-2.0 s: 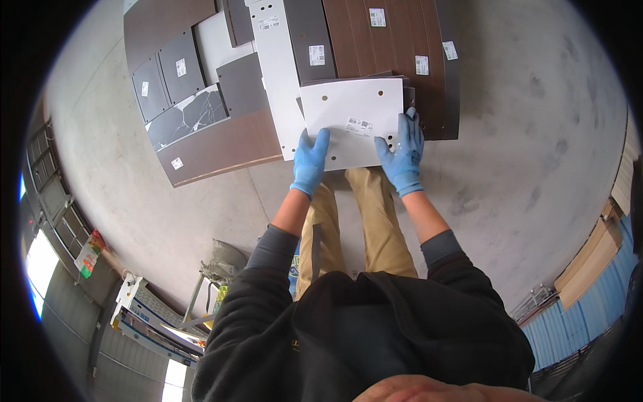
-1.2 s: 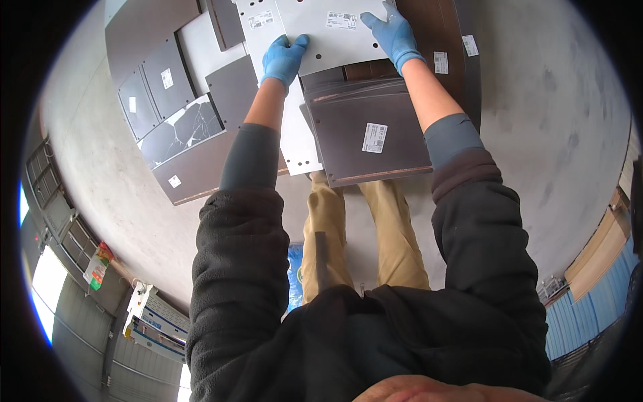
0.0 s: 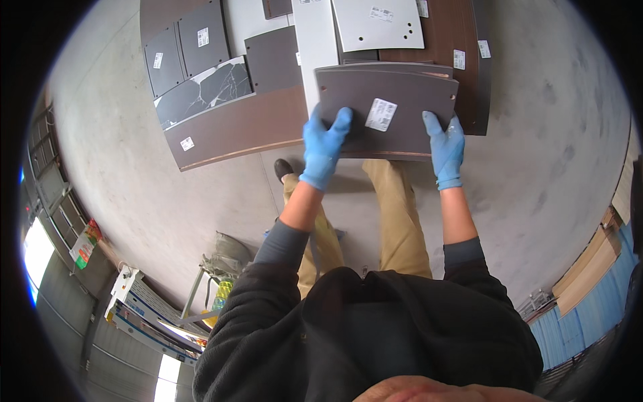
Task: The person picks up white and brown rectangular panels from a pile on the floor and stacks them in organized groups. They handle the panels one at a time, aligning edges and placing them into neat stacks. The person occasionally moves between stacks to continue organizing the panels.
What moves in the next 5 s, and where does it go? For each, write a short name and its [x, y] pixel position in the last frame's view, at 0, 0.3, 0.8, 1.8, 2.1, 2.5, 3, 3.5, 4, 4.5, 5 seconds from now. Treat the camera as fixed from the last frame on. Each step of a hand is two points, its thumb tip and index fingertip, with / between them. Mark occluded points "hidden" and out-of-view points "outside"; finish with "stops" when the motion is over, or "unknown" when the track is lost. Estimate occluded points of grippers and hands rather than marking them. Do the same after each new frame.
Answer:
brown grooved panel: [385, 114] [275, 140] [267, 128] [253, 64] [256, 59] [257, 66] stops
left hand: [346, 111]/[335, 106] [248, 143]/[245, 141] [243, 131]/[240, 134] [213, 72]/[213, 74] [220, 65]/[216, 71] [240, 135]/[219, 114] [255, 147]/[238, 131] [255, 148]/[238, 129] [256, 147]/[239, 129] [255, 147]/[239, 129] [235, 132]/[217, 117]
right hand: [423, 113]/[431, 105] [309, 135]/[322, 128] [294, 125]/[316, 128] [295, 48]/[306, 44] [300, 45]/[305, 45] [295, 129]/[288, 103] [318, 142]/[303, 119] [316, 138]/[306, 119] [316, 140]/[306, 120] stops

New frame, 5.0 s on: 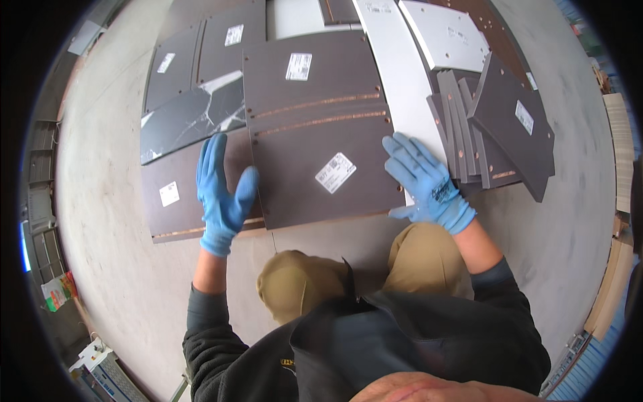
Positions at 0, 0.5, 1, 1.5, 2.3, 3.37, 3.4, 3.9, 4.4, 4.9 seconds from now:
brown rectangular panel: [515, 121] [515, 121] [515, 121] [512, 119] outside [300, 13] [300, 13] [298, 13] hidden hidden
left hand: [257, 174]/[228, 141] [282, 122]/[268, 93] [402, 101]/[396, 63] [476, 115]/[473, 80] [253, 20]/[239, 9] [251, 44]/[249, 40] [252, 45]/[249, 40] [246, 45]/[249, 43] [258, 56]/[251, 44] [355, 204]/[364, 152]
right hand: [397, 211]/[392, 165] [391, 209]/[388, 166] [510, 167]/[533, 142] [534, 162]/[544, 154] outside [340, 21]/[348, 9] [340, 22]/[348, 9] [343, 25]/[350, 11] [358, 15]/[368, 11] [397, 182]/[397, 130]

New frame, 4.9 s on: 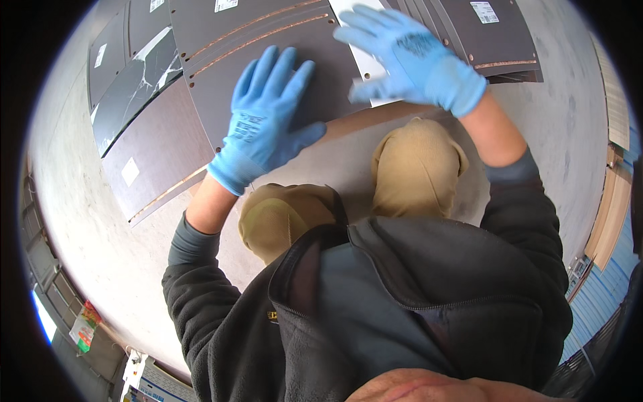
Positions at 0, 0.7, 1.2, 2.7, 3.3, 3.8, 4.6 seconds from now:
brown grooved panel: [487, 25] [487, 25] [487, 25] hidden outside outside outside
left hand: [314, 119]/[309, 59] [326, 122]/[334, 71] [363, 107]/[351, 45] outside outside outside outside
right hand: [357, 84]/[345, 30] [369, 107]/[356, 63] [418, 80]/[425, 33] outside outside stops

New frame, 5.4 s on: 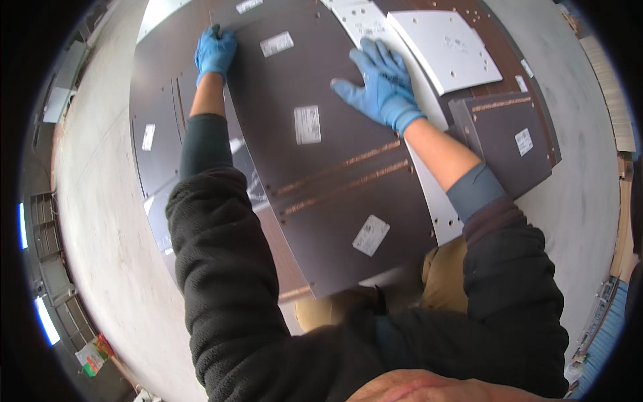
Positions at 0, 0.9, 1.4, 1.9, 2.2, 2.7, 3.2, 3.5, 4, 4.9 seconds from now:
brown grooved panel: [513, 145] [513, 145] [513, 145] [513, 145] [504, 131] [500, 132] [497, 131] [503, 125] [263, 228] [205, 284]
left hand: [229, 32]/[216, 26] [326, 274]/[316, 251] [323, 275]/[309, 249] [390, 268]/[366, 225] [500, 199]/[472, 154] [492, 179]/[463, 147] [487, 175]/[455, 143] [484, 173]/[446, 137] [236, 303]/[206, 280] [183, 316]/[179, 307]
right hand: [336, 84]/[356, 51] [373, 184]/[373, 134] [425, 241]/[419, 215] [510, 184]/[519, 164] [536, 128]/[537, 120] [530, 128]/[536, 122] [531, 131]/[535, 123] [538, 125]/[542, 115] [339, 215]/[344, 153] [244, 311]/[196, 293]

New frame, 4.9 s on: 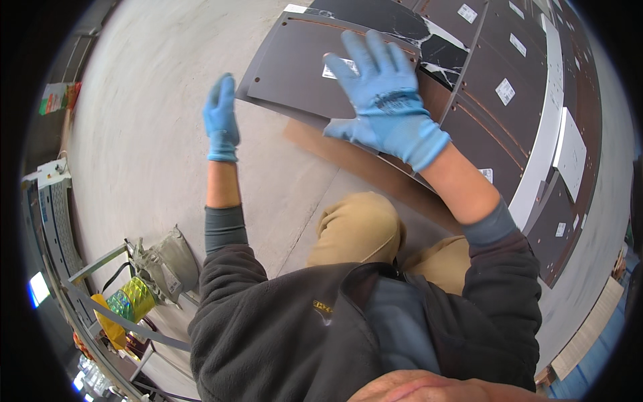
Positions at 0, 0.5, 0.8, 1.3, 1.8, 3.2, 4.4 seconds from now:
brown grooved panel: [337, 66] [360, 31] [387, 6] [391, 3] [400, 8] stops
brown panel with paired holes: [301, 109] [320, 88] [331, 76] [337, 77] [337, 77] [327, 80] [332, 78]
left hand: [228, 80]/[228, 74] [243, 81]/[249, 71] [244, 81]/[250, 70] [250, 75]/[254, 69] [254, 78]/[256, 75] [256, 97]/[262, 79] [269, 95]/[266, 76]
right hand: [332, 122]/[333, 58] [343, 70]/[350, 24] [369, 33]/[380, 1] [366, 37]/[376, 1] [342, 135]/[335, 83] [359, 144]/[349, 95] [357, 137]/[349, 87]

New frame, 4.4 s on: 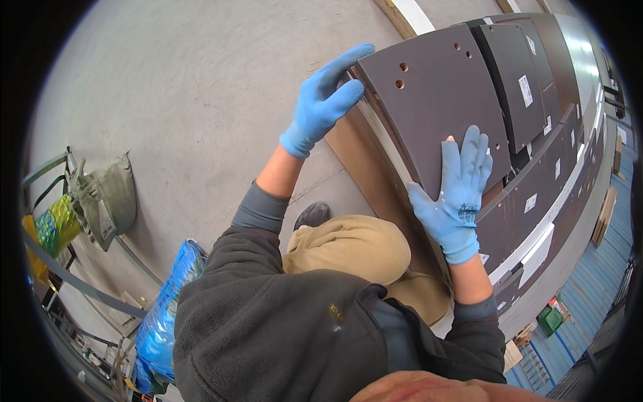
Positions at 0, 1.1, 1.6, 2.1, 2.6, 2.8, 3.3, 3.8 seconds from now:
brown grooved panel: [517, 88] [517, 88] [517, 88] [517, 88] [514, 75] [524, 98] [525, 87] [524, 75]
brown panel with paired holes: [437, 116] [434, 121] [432, 115] [442, 116] [446, 121] [450, 125] [455, 139] [460, 131]
left hand: [360, 81]/[366, 52] [358, 80]/[362, 53] [355, 78]/[359, 52] [349, 76]/[351, 49] [342, 73]/[347, 48] [344, 76]/[346, 45] [350, 75]/[348, 43] [323, 56]/[336, 37]
right hand: [416, 182]/[448, 139] [443, 101]/[481, 71] [439, 96]/[475, 65] [443, 94]/[475, 63] [493, 92]/[515, 75] [501, 85]/[523, 71] [413, 201]/[436, 158] [407, 194]/[428, 155]

